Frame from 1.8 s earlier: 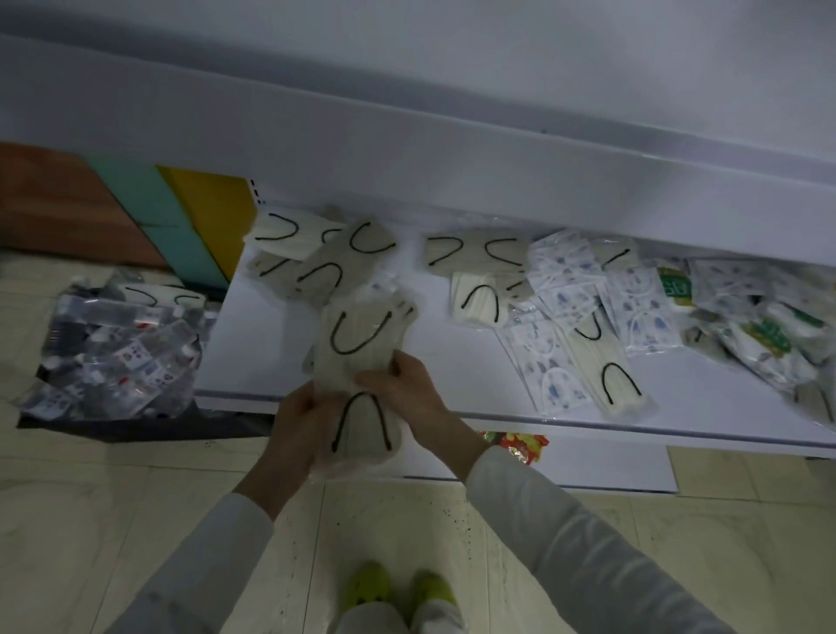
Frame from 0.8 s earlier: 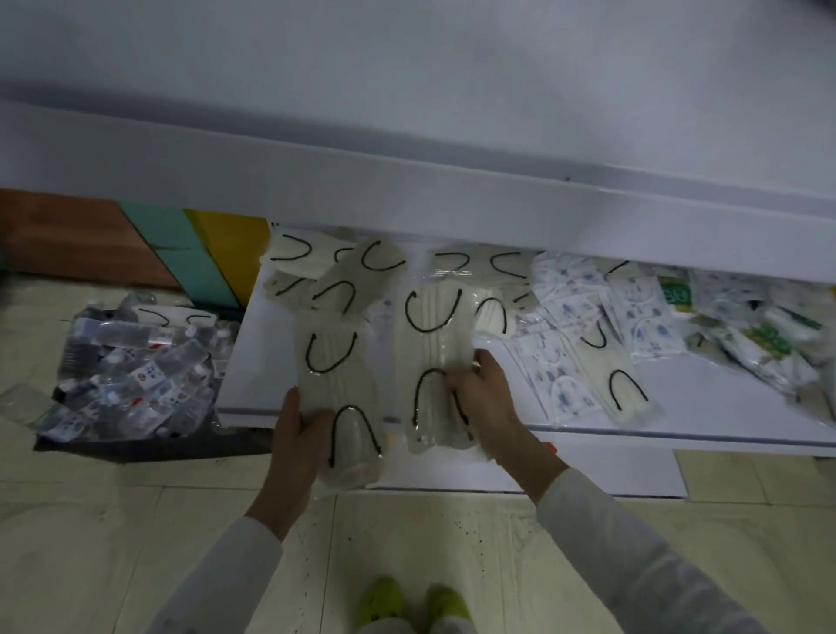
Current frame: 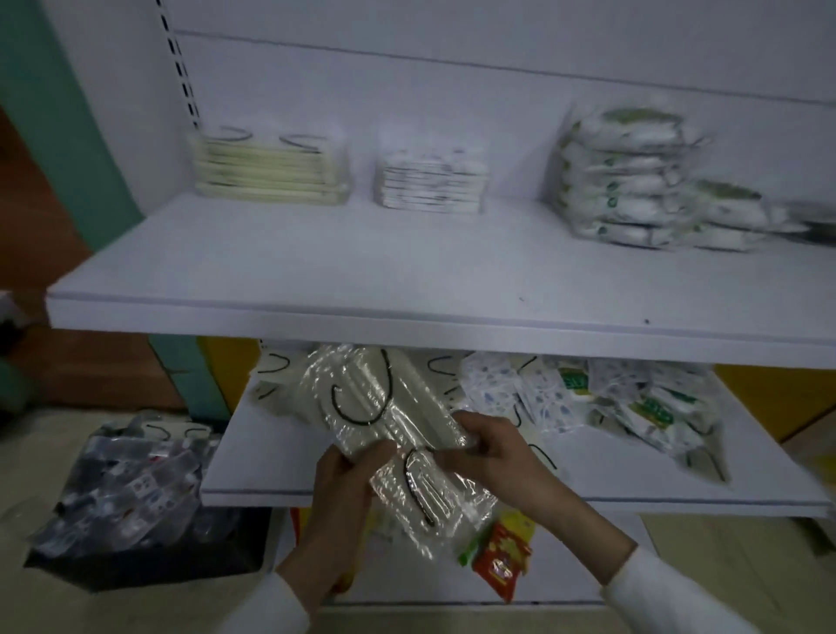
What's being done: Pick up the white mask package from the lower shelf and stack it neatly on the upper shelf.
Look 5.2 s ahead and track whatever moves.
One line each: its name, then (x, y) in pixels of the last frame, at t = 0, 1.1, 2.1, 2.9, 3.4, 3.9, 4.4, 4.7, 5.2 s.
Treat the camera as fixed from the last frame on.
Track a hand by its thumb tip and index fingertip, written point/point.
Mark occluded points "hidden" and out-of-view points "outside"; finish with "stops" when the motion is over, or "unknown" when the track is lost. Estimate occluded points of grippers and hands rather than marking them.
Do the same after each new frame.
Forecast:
grey-white mask packages with black loops: (396, 444) (423, 231) (727, 273) outside outside outside outside stops
left hand: (404, 453)/(385, 428) (360, 249)/(359, 202) (616, 251)/(630, 231) outside outside (808, 188)/(796, 187) (833, 191)/(814, 188) outside outside
right hand: (434, 456)/(440, 453) (480, 234)/(497, 195) outside outside outside outside outside outside outside

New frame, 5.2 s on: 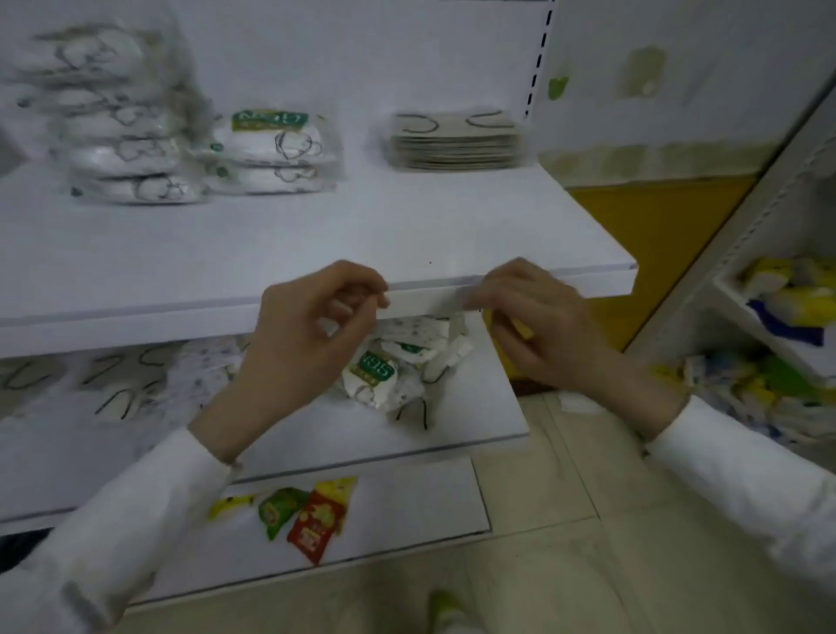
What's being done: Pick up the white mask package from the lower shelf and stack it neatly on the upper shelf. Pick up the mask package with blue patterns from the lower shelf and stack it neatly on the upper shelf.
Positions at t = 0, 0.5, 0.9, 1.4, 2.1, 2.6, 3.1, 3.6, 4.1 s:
blue-patterned mask packages: hidden (412, 330) (412, 330) (407, 328) (414, 342) (339, 392) (305, 413) stops
N95 mask pack with green label: (411, 344) (411, 344) (411, 344) (411, 344) (418, 364) (426, 348) stops
left hand: (374, 297)/(385, 290) (344, 443)/(354, 435) (356, 439)/(364, 433) (342, 451)/(354, 444) (359, 433)/(368, 430) (334, 398)/(334, 388) (298, 417)/(297, 410) (299, 421)/(298, 410) (299, 418)/(290, 408)
right hand: (494, 300)/(470, 297) (450, 410)/(431, 407) (452, 350)/(452, 344) (419, 323)/(432, 307) (422, 346)/(436, 342) (348, 369)/(352, 379) (368, 341)/(352, 338) (344, 347)/(334, 342) (340, 359)/(329, 351)

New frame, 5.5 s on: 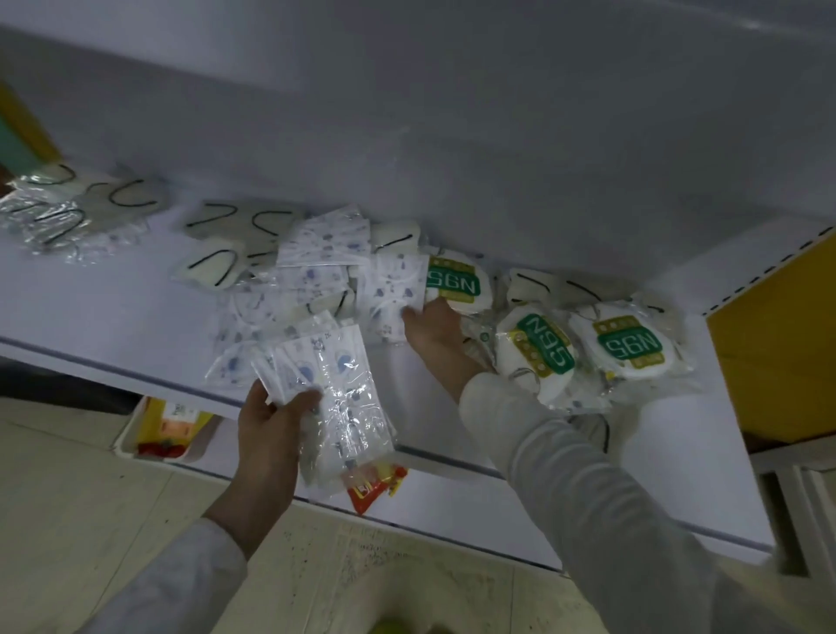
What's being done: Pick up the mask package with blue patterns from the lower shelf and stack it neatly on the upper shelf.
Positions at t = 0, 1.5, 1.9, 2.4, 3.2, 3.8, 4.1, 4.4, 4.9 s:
blue-patterned mask packages: (329, 395) hidden hidden outside hidden hidden outside outside outside

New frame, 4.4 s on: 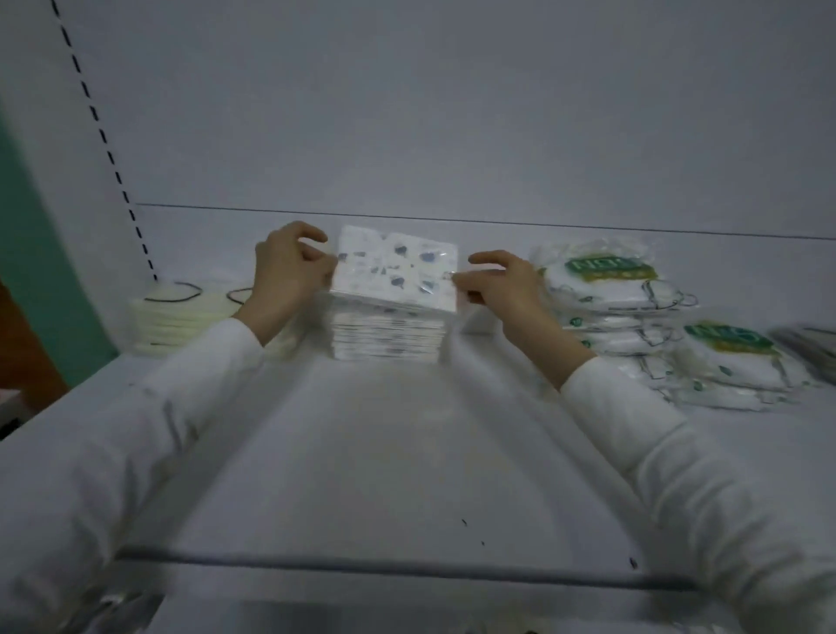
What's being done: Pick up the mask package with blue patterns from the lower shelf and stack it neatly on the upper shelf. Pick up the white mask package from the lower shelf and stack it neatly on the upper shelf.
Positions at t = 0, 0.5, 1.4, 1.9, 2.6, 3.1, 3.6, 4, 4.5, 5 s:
blue-patterned mask packages: (395, 271) (392, 293) (386, 301) stops
cream-white mask packages with black loops: (524, 624) (524, 624) (524, 624) (524, 624) (524, 624) (521, 625) outside outside outside outside
left hand: (335, 259)/(328, 244) (340, 286)/(338, 290) (313, 303)/(313, 299) (363, 561)/(374, 546) outside outside outside outside outside outside
right hand: (452, 279)/(468, 263) (441, 298)/(446, 294) (451, 310)/(448, 287) (547, 577)/(507, 542) outside outside outside (388, 616)/(387, 628) (406, 566)/(430, 560) outside/(364, 615)

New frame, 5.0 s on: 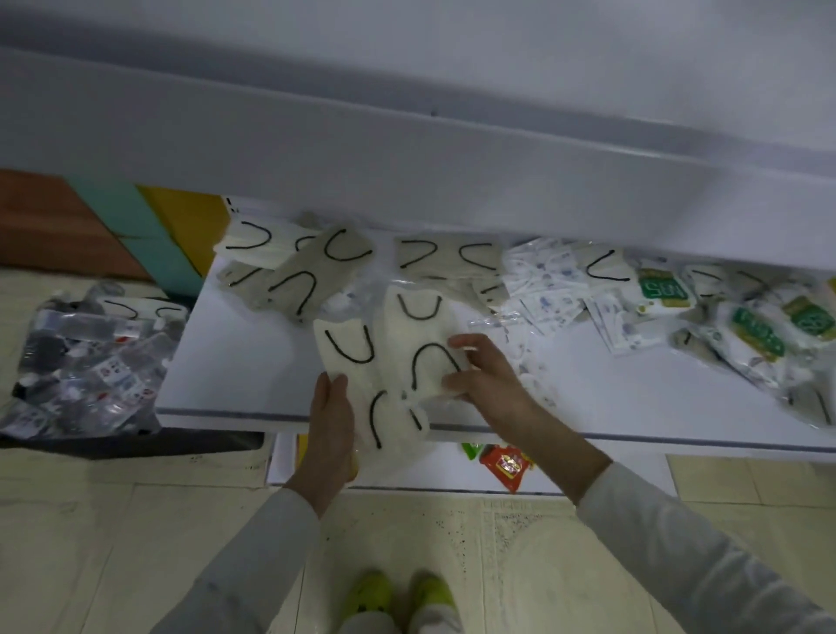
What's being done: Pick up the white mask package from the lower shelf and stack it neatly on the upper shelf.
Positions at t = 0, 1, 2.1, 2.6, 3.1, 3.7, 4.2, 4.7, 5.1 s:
cream-white mask packages with black loops: (370, 388) (490, 399) outside outside outside outside outside outside outside
left hand: (342, 374)/(348, 363) (333, 418)/(291, 342) outside unknown
right hand: (444, 384)/(447, 345) (650, 489)/(659, 425) outside outside outside outside outside unknown

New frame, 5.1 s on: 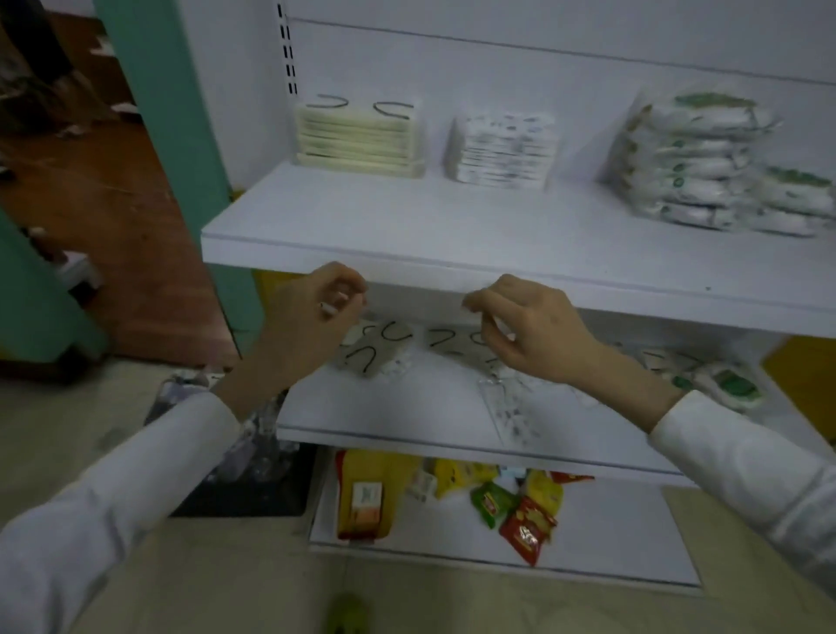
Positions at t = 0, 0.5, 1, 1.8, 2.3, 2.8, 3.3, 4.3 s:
grey-white mask packages with black loops: (376, 348) (376, 348) (372, 341) (349, 379) (382, 394) (389, 398) (412, 408) (410, 402)
left hand: (365, 295)/(369, 288) (306, 449)/(304, 455) (296, 406)/(300, 403) (355, 379)/(356, 381) (386, 401)/(383, 401) (386, 406)/(385, 399) (411, 412)/(411, 400) (401, 391)/(412, 392)
right hand: (487, 311)/(472, 302) (418, 412)/(406, 406) (371, 365)/(387, 367) (379, 403)/(379, 401) (471, 345)/(474, 340) (462, 338)/(461, 335) (419, 390)/(411, 393) (420, 385)/(414, 384)

